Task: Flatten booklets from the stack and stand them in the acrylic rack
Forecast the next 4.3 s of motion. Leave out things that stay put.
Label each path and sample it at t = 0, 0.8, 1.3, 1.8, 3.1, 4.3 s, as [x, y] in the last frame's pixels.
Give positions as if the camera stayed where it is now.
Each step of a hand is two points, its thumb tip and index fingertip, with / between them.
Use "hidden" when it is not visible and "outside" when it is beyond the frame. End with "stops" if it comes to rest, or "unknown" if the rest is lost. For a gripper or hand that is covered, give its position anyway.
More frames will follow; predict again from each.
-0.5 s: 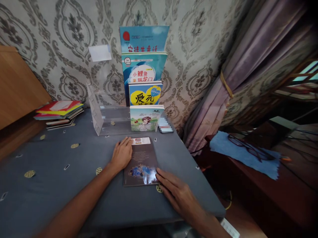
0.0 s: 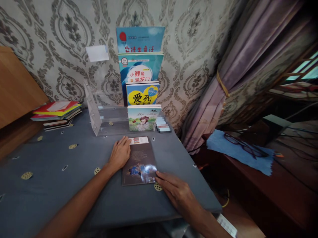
left hand: [128, 146]/[131, 141] [129, 152]/[125, 154] [129, 147]/[128, 149] [129, 147]/[128, 149] [128, 148]/[129, 145] [128, 148]/[132, 142]
right hand: [163, 183]/[153, 180] [160, 148]/[151, 146] [168, 160]/[154, 150] [169, 172]/[156, 164] [160, 146]/[150, 141] [153, 188]/[146, 181]

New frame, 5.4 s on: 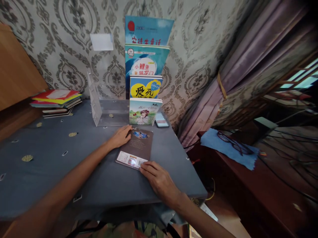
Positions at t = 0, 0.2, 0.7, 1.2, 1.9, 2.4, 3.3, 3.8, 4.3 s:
dark blue illustrated book with brown back cover: [136, 147] [136, 147] [133, 150] [134, 150] [132, 148] [133, 149] [136, 166] [141, 184] [130, 150]
left hand: [129, 134]/[134, 130] [130, 132]/[134, 128] [120, 144]/[114, 145] [115, 144]/[114, 142] [127, 178]/[134, 165] [110, 155]/[114, 144] [115, 170]/[117, 156] [115, 189]/[116, 173] [108, 159]/[111, 161]
right hand: [144, 174]/[136, 170] [147, 173]/[139, 168] [151, 166]/[142, 160] [148, 180]/[136, 171] [148, 180]/[137, 173] [148, 180]/[136, 172] [144, 207]/[137, 199] [160, 223]/[145, 218] [144, 149]/[136, 142]

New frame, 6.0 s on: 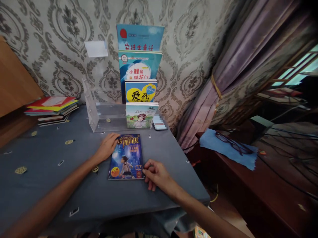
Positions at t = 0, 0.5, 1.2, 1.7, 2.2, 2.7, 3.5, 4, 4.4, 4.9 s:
dark blue illustrated book with brown back cover: [127, 156] [128, 157] [127, 157] [119, 161] [119, 159] stops
left hand: [118, 139]/[123, 136] [114, 145]/[118, 139] [117, 146]/[118, 139] [120, 144]/[123, 140] [139, 155]/[134, 152] [138, 153]/[133, 152] [136, 152]/[134, 154] [137, 153]/[134, 153] [138, 155]/[134, 150] [135, 155]/[134, 151]
right hand: [140, 168]/[144, 169] [112, 147]/[111, 139] [129, 141]/[128, 134] [140, 140]/[137, 143] [143, 137]/[138, 139] [144, 144]/[139, 144] [144, 144]/[138, 143] [145, 145]/[139, 144] [148, 149]/[139, 149] [149, 156]/[140, 149]

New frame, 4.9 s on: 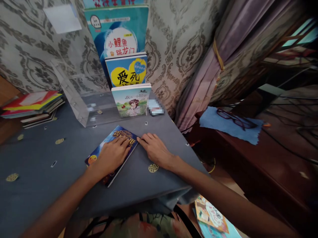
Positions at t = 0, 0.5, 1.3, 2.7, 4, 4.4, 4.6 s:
left hand: [130, 147]/[130, 142] [130, 146]/[129, 139] [128, 140]/[134, 134] [123, 176]/[127, 163] [121, 175]/[126, 164] [122, 175]/[126, 165] [122, 171]/[128, 163]
right hand: [146, 145]/[136, 139] [142, 138]/[132, 133] [138, 162]/[126, 157] [134, 165]/[124, 164] [135, 172]/[124, 173] stops

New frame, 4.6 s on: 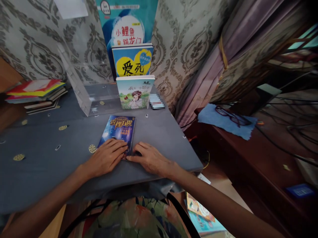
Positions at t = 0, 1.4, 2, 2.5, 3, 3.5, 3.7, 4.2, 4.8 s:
left hand: [123, 155]/[129, 149] [110, 125]/[113, 119] [110, 126]/[113, 120] [110, 127]/[113, 120] [104, 133]/[109, 128] [94, 166]/[103, 158] [110, 171]/[119, 161] [114, 163]/[123, 158] [107, 133]/[107, 126]
right hand: [135, 158]/[125, 158] [136, 159]/[126, 159] [131, 127]/[127, 121] [131, 166]/[122, 158] [133, 169]/[121, 163] [133, 169]/[122, 165] [133, 170]/[120, 163] [133, 169]/[122, 159] [127, 145]/[126, 133]

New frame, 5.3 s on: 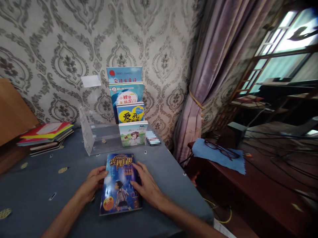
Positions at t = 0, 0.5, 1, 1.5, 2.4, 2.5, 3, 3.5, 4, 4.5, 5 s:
dark blue illustrated book with brown back cover: [121, 182] [126, 175] [131, 144] [132, 126] [133, 132] stops
left hand: [113, 173]/[113, 170] [118, 163]/[120, 158] [122, 140]/[121, 136] [122, 128]/[122, 123] [122, 133]/[121, 128] [122, 134]/[121, 128] [122, 135]/[122, 128] [122, 137]/[121, 128] [121, 139]/[120, 128] [123, 130]/[118, 122] [120, 130]/[120, 120]
right hand: [132, 182]/[132, 165] [135, 169]/[136, 167] [139, 142]/[139, 142] [143, 127]/[143, 126] [142, 132]/[142, 132] [142, 133]/[142, 133] [142, 134]/[142, 132] [143, 134]/[142, 127] [143, 135]/[142, 128] [142, 128]/[145, 118] [141, 126]/[144, 117]

